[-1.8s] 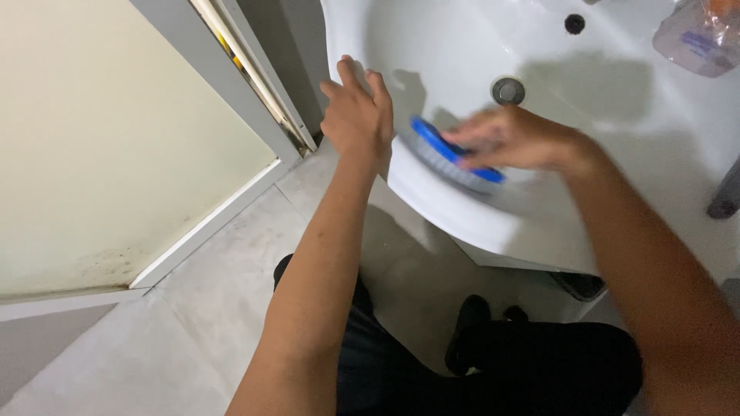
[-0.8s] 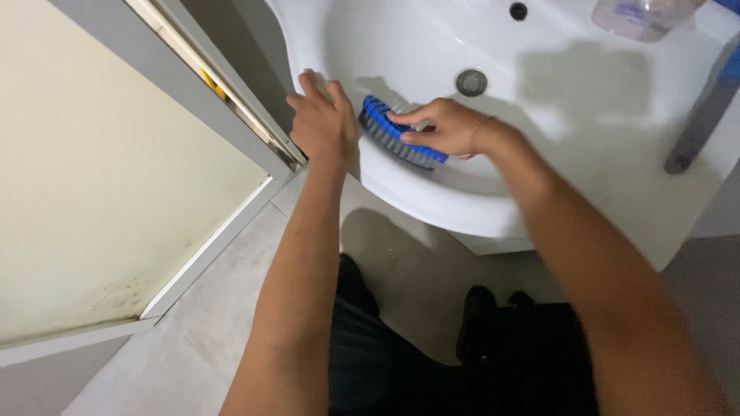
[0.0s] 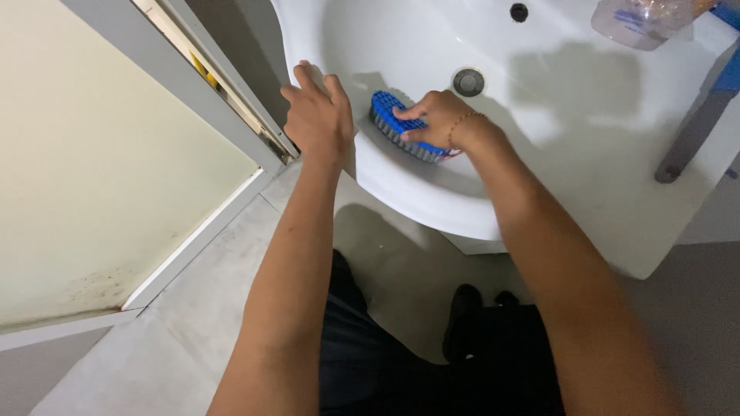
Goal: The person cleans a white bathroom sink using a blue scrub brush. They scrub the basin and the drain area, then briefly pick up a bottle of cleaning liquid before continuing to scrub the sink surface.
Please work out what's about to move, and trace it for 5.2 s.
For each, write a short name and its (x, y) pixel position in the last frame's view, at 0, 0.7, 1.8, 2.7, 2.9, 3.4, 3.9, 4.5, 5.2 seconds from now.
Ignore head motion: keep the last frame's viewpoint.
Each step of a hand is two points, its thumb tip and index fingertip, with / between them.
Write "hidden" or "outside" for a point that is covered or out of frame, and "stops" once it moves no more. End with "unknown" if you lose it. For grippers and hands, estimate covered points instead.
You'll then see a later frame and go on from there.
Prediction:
blue scrub brush: (408, 128) (481, 133) (373, 83) (396, 104) (405, 116) (404, 111) (449, 86) (409, 117) (471, 153)
right hand: (405, 144)/(395, 116) (481, 154)/(464, 124) (377, 100)/(365, 45) (387, 118)/(384, 81) (403, 135)/(388, 101) (405, 125)/(389, 97) (445, 104)/(436, 76) (416, 136)/(398, 109) (486, 176)/(463, 148)

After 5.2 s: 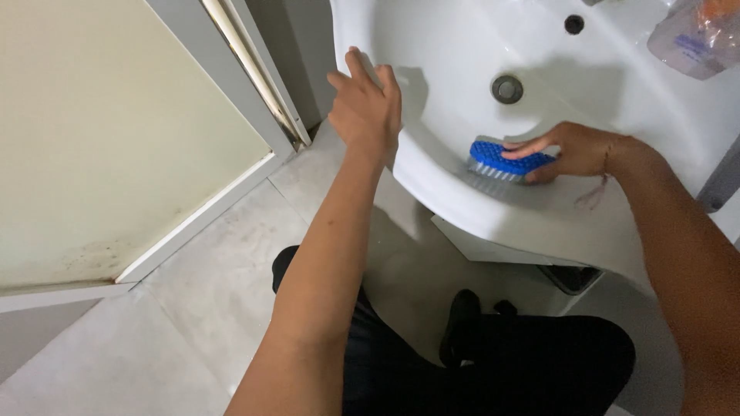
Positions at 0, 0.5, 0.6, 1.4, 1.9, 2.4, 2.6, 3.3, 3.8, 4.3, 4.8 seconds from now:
blue scrub brush: (512, 163) (419, 96) (423, 91) (445, 137) (418, 79) (453, 89) (464, 105) (433, 86) (473, 156) (418, 92) (527, 182)
right hand: (526, 188)/(503, 157) (420, 111)/(416, 74) (422, 102)/(422, 71) (454, 146)/(434, 111) (419, 96)/(413, 63) (439, 102)/(445, 75) (463, 126)/(455, 97) (424, 101)/(433, 63) (485, 162)/(464, 145) (416, 94)/(416, 68) (530, 186)/(507, 171)

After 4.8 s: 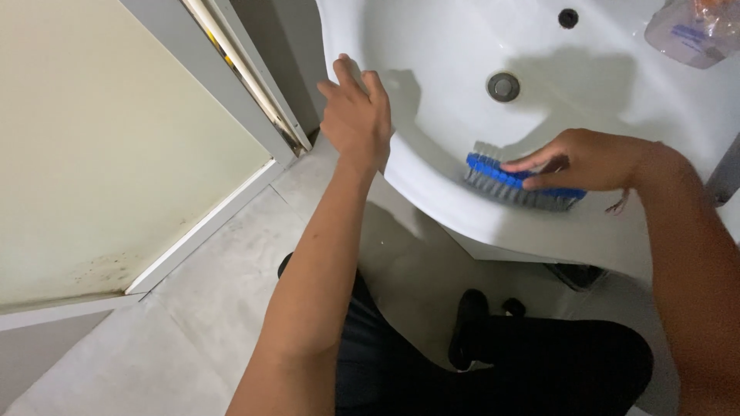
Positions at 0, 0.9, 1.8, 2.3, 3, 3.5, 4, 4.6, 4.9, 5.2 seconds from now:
blue scrub brush: (524, 183) (559, 142) (529, 184) (487, 162) (555, 161) (506, 114) (511, 117) (500, 148) (491, 117) (490, 88)
right hand: (526, 187)/(503, 171) (552, 161)/(571, 143) (559, 197)/(521, 182) (486, 163)/(468, 143) (565, 179)/(539, 159) (498, 131)/(493, 102) (493, 129)/(512, 114) (495, 160)/(492, 142) (478, 124)/(482, 110) (479, 98)/(485, 84)

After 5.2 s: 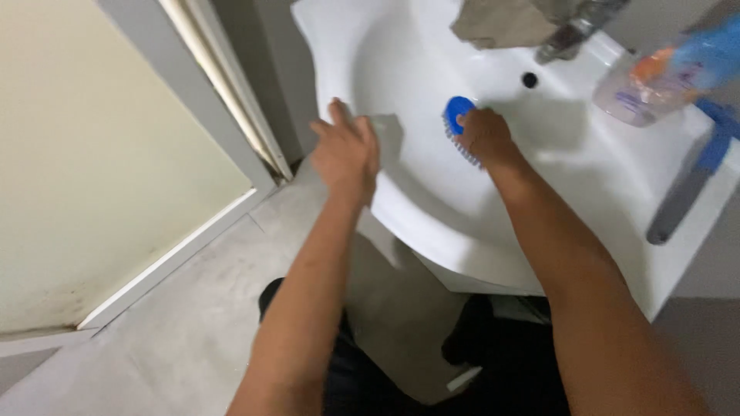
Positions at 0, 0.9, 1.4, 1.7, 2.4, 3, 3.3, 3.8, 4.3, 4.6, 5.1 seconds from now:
blue scrub brush: (467, 129) (475, 202) (507, 225) (485, 217) (467, 188) (517, 184) (494, 150) (493, 151) (431, 161) (422, 160) (504, 210)
right hand: (457, 138)/(463, 125) (465, 214)/(461, 196) (519, 228)/(500, 222) (488, 218)/(473, 210) (465, 195)/(456, 185) (510, 195)/(516, 179) (487, 159)/(490, 142) (485, 173)/(484, 141) (429, 170)/(422, 146) (427, 176)/(415, 146) (519, 225)/(491, 206)

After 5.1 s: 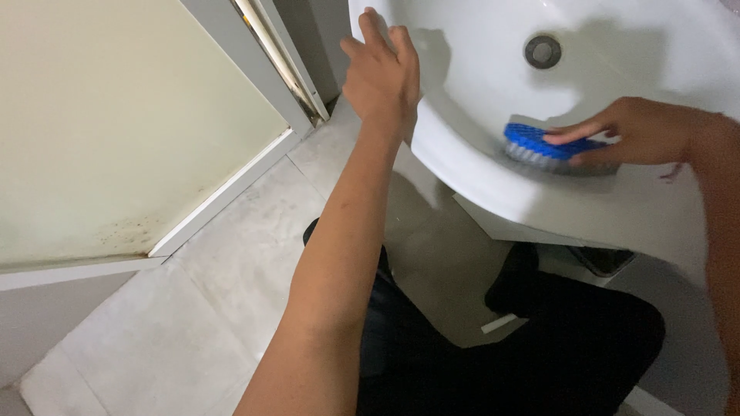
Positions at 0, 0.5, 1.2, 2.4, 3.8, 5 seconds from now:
blue scrub brush: (560, 148) (460, 61) (589, 114) (534, 114) (515, 136) (548, 142)
left hand: (393, 29)/(371, 14) (391, 27)/(369, 12) (392, 22)/(367, 8) (390, 23)/(363, 5) (388, 22)/(378, 10) (387, 9)/(367, 12)
right hand: (577, 166)/(544, 143) (462, 74)/(454, 45) (598, 130)/(594, 105) (537, 140)/(531, 117) (523, 149)/(498, 122) (560, 159)/(537, 139)

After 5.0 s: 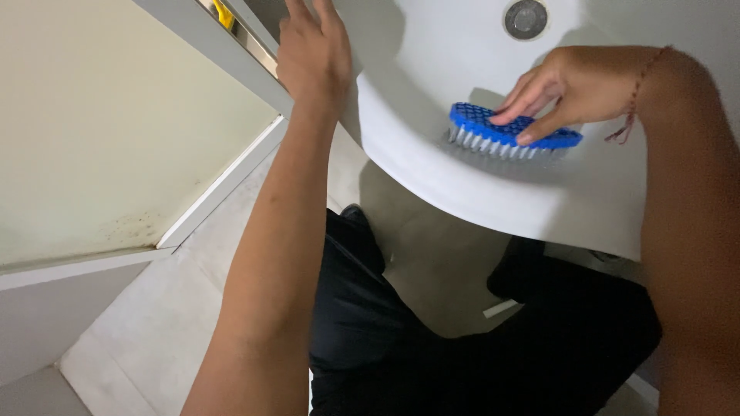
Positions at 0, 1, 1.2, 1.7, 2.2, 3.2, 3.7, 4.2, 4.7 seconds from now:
blue scrub brush: (513, 131) (523, 122) (477, 98) (484, 82) (537, 52) (458, 66) (528, 88) (589, 34) (518, 78)
left hand: (317, 0)/(308, 2) (320, 12)/(321, 24) (321, 11)/(322, 31) (316, 8)/(315, 25) (315, 5)/(322, 30) outside/(311, 4) (319, 6)/outside (317, 12)/outside (314, 10)/outside
right hand: (525, 149)/(503, 128) (538, 143)/(505, 117) (483, 120)/(466, 87) (495, 111)/(472, 73) (531, 88)/(541, 41) (463, 98)/(456, 65) (520, 116)/(520, 81) (575, 49)/(581, 9) (507, 112)/(508, 82)

